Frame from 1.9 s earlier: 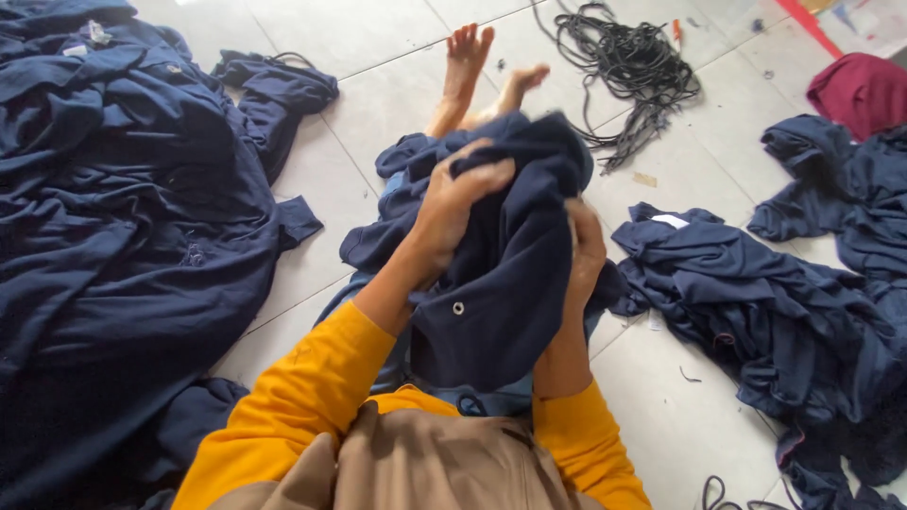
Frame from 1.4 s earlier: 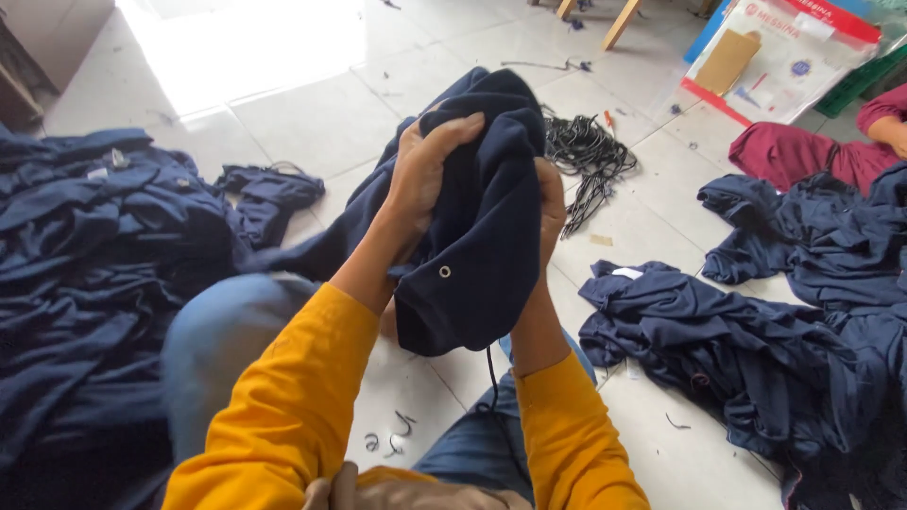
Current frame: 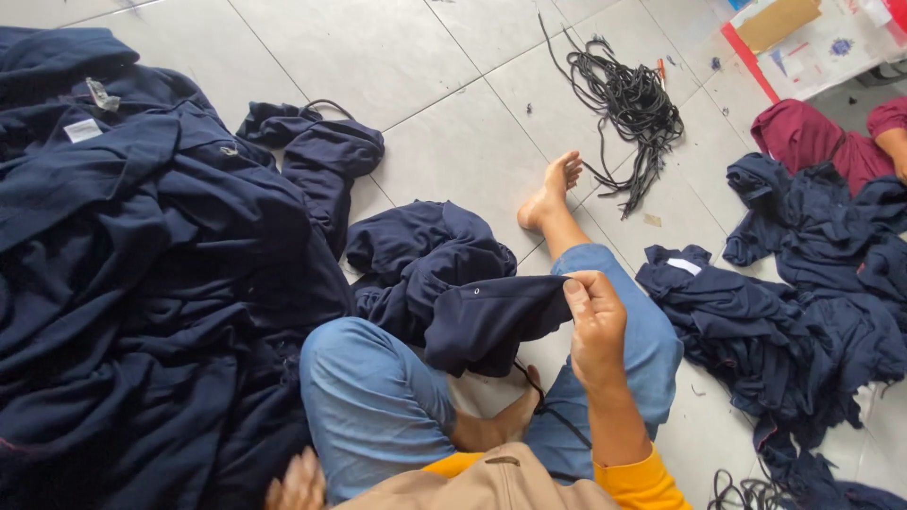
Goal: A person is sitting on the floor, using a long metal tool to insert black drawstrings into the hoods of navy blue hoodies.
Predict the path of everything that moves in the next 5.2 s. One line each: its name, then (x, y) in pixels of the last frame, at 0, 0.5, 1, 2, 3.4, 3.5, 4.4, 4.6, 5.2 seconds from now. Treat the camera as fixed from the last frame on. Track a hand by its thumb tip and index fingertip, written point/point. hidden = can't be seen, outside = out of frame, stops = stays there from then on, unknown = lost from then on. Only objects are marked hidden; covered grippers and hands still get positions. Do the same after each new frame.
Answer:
navy blue hoodie: (442, 280) (417, 279) (400, 277) (434, 274) (421, 264) (421, 266) (438, 254) stops
black drawstring: (546, 407) (513, 382) (470, 398) hidden (544, 385) (544, 387) (560, 391) (559, 388) (553, 385)
right hand: (571, 282)/(563, 287) (491, 316)/(481, 317) (482, 345)/(470, 347) (467, 364)/(457, 360) (455, 343)/(458, 341) (460, 343)/(464, 342) (457, 308)/(453, 306) (439, 316)/(443, 306) (437, 318)/(430, 317)

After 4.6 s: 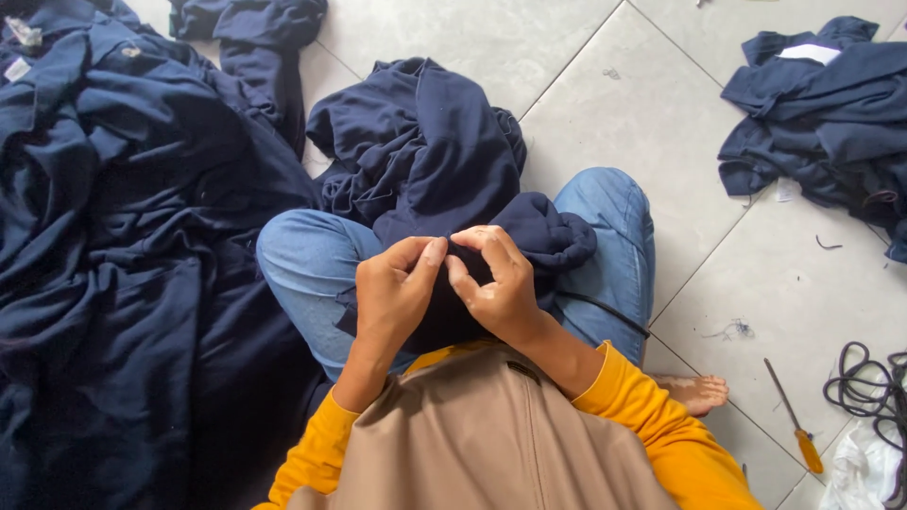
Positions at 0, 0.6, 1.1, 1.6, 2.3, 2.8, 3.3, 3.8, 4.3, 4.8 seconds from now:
navy blue hoodie: (432, 173) (427, 178) (405, 190) (415, 175) (413, 174) (412, 172) (407, 174) (407, 175) (402, 179) (398, 210)
black drawstring: (604, 306) (597, 304) hidden hidden (595, 309) (583, 305) (579, 305) (581, 306) stops
left hand: (438, 241)/(448, 244) (433, 259)/(435, 249) (258, 169)/(260, 183) (391, 227)/(396, 226) (432, 270)/(434, 262) (431, 255)/(446, 258) (431, 261)/(442, 255) (441, 277)/(441, 263) (409, 282)/(413, 292) (143, 304)/(171, 299)
right hand: (453, 252)/(454, 240) (451, 255)/(442, 256) (514, 278)/(504, 258) (498, 267)/(494, 224) (462, 255)/(456, 249) (446, 265)/(440, 256) (448, 265)/(438, 257) (458, 257)/(451, 254) (449, 277)/(434, 274) (528, 252)/(525, 260)

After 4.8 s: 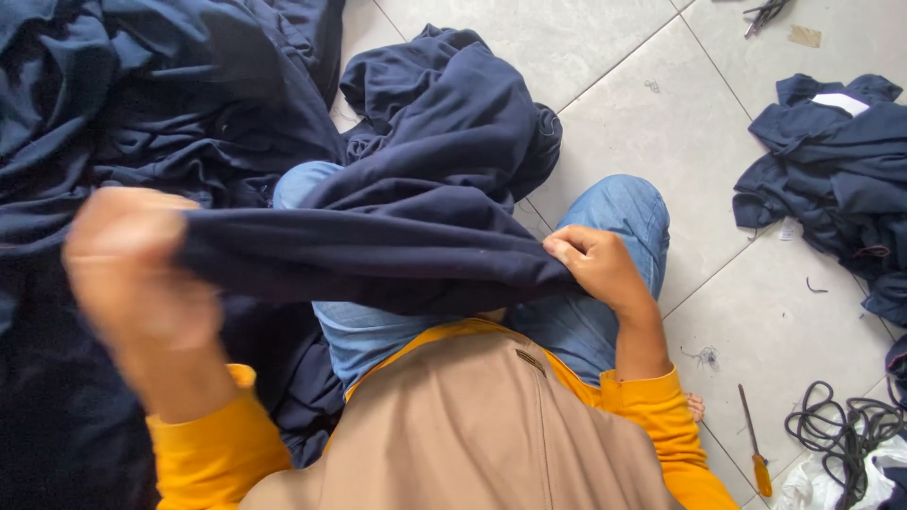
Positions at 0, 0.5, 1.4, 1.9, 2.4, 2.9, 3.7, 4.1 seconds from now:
navy blue hoodie: (439, 177) (452, 152) (451, 154) (450, 154) (447, 157) (446, 158) (447, 152) (448, 150)
black drawstring: (615, 309) (617, 310) (594, 298) (595, 300) (589, 298) (603, 303) stops
left hand: (170, 225)/(197, 226) (456, 271)/(460, 267) (441, 262)/(456, 263) (434, 276)/(443, 281) (439, 274)/(446, 275) (439, 303)/(446, 266) (449, 290)/(452, 272) (443, 291)/(445, 270)
right hand: (551, 244)/(545, 252) (480, 263)/(474, 254) (450, 276)/(454, 262) (460, 271)/(454, 271) (453, 291)/(453, 284) (483, 267)/(481, 264) (475, 274)/(474, 268) (466, 281)/(465, 264)

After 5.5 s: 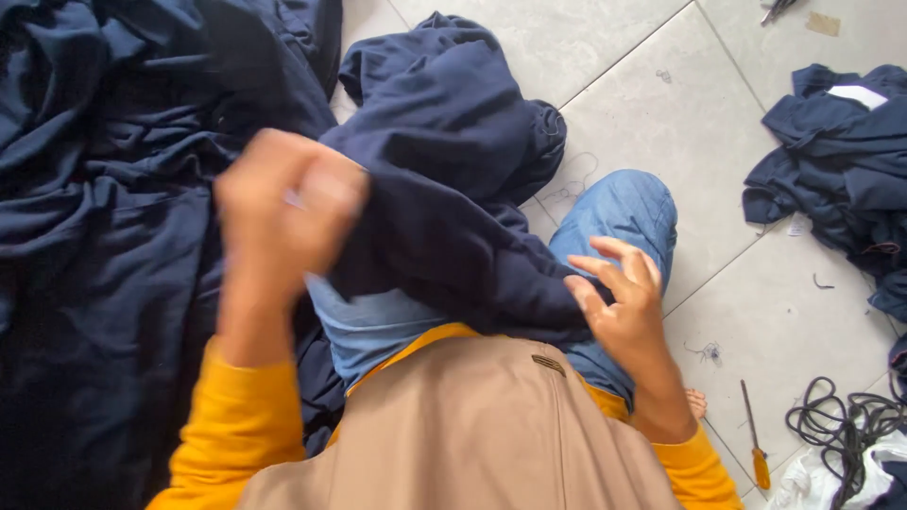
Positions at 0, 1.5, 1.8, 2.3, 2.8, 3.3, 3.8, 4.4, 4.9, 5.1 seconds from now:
navy blue hoodie: (446, 177) (453, 148) (453, 149) (453, 152) (452, 153) stops
left hand: (342, 160)/(349, 173) (467, 276)/(473, 258) (464, 279)/(467, 254) (463, 282)/(472, 267) (460, 278)/(470, 264) (465, 287)/(471, 271) (470, 290)/(473, 279) (474, 300)/(474, 289) (470, 303)/(467, 292) (467, 305)/(471, 294)
right hand: (569, 276)/(571, 261) (503, 256)/(493, 254) (499, 262)/(487, 258) (493, 270)/(484, 264) (488, 278)/(478, 273) (490, 277)/(481, 273) (486, 289)/(478, 289) (488, 295)/(484, 298) (487, 294)/(480, 290) (488, 288)/(491, 279)

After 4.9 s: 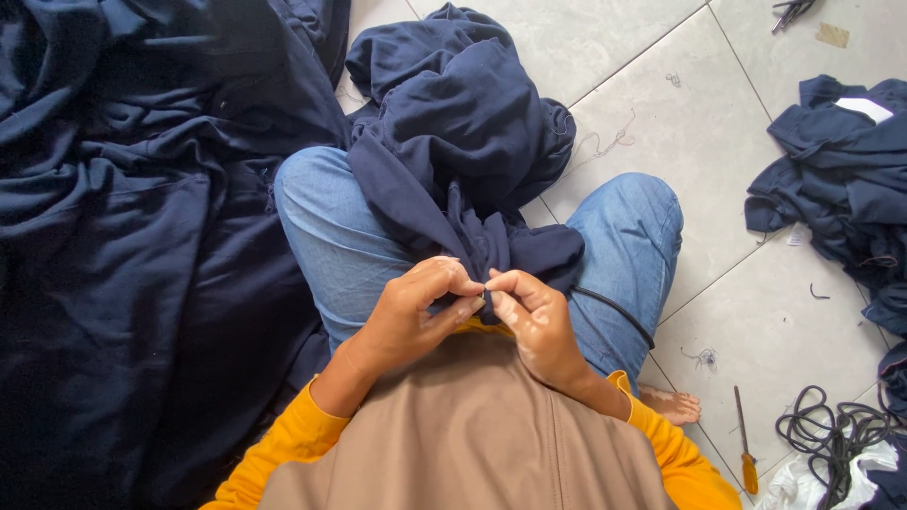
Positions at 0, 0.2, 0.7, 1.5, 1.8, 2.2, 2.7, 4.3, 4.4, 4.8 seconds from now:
navy blue hoodie: (459, 149) (458, 149) (461, 151) (464, 151) (466, 153) (464, 152) (469, 148) (475, 167) (476, 162) (460, 168)
black drawstring: (618, 306) (612, 310) (621, 309) (631, 310) (624, 307) (620, 308) (663, 310) (650, 314) stops
needle-nose pliers with black and red handles: hidden hidden hidden hidden hidden hidden hidden (697, 466) (742, 443) (577, 341)
left hand: (477, 302)/(474, 291) (474, 305)/(479, 293) (478, 304)/(481, 293) (472, 298)/(472, 272) (461, 296)/(465, 283) (458, 297)/(460, 281) (461, 288)/(459, 267) (350, 189)/(329, 164) (381, 212)/(358, 179) (333, 198)/(328, 211)
right hand: (494, 294)/(487, 289) (495, 287)/(499, 278) (493, 308)/(491, 288) (485, 303)/(480, 283) (468, 298)/(463, 280) (467, 301)/(462, 285) (486, 280)/(491, 254) (704, 471)/(739, 484) (771, 455)/(791, 461) (586, 337)/(560, 320)

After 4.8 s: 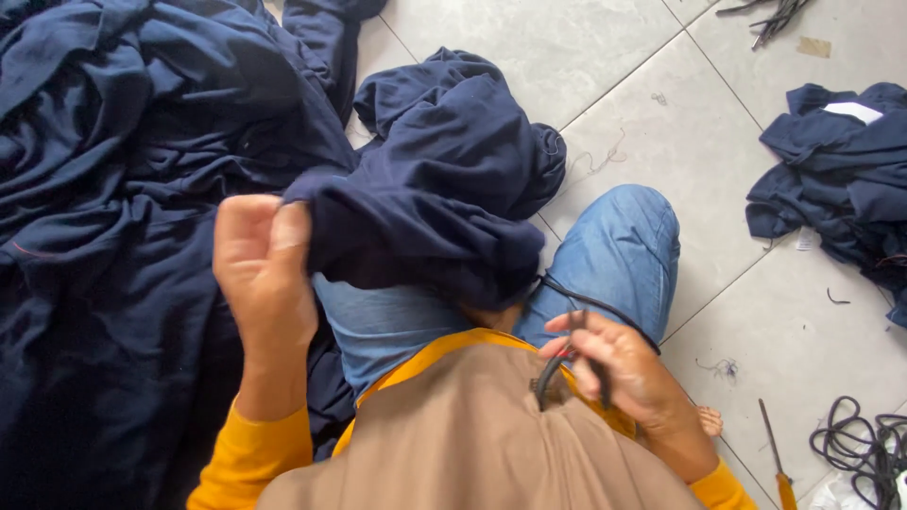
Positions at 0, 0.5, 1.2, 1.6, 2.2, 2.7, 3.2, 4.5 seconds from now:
navy blue hoodie: (442, 184) (454, 166) stops
needle-nose pliers with black and red handles: (570, 347) (529, 277) (491, 295) (519, 300) (479, 348) (471, 314) (472, 303) (475, 305)
left hand: (329, 215)/(325, 228) (452, 281)/(456, 273) (455, 288)/(456, 275) (370, 224)/(366, 204) (426, 247)/(416, 250) (438, 260)/(434, 241) (436, 267)/(435, 253) (448, 273)/(443, 261)
right hand: (578, 342)/(553, 328) (496, 288)/(487, 248) (469, 279)/(475, 283) (500, 310)/(473, 303) (490, 378)/(453, 354) (472, 356)/(444, 322) (479, 331)/(455, 320) (462, 317)/(460, 329)

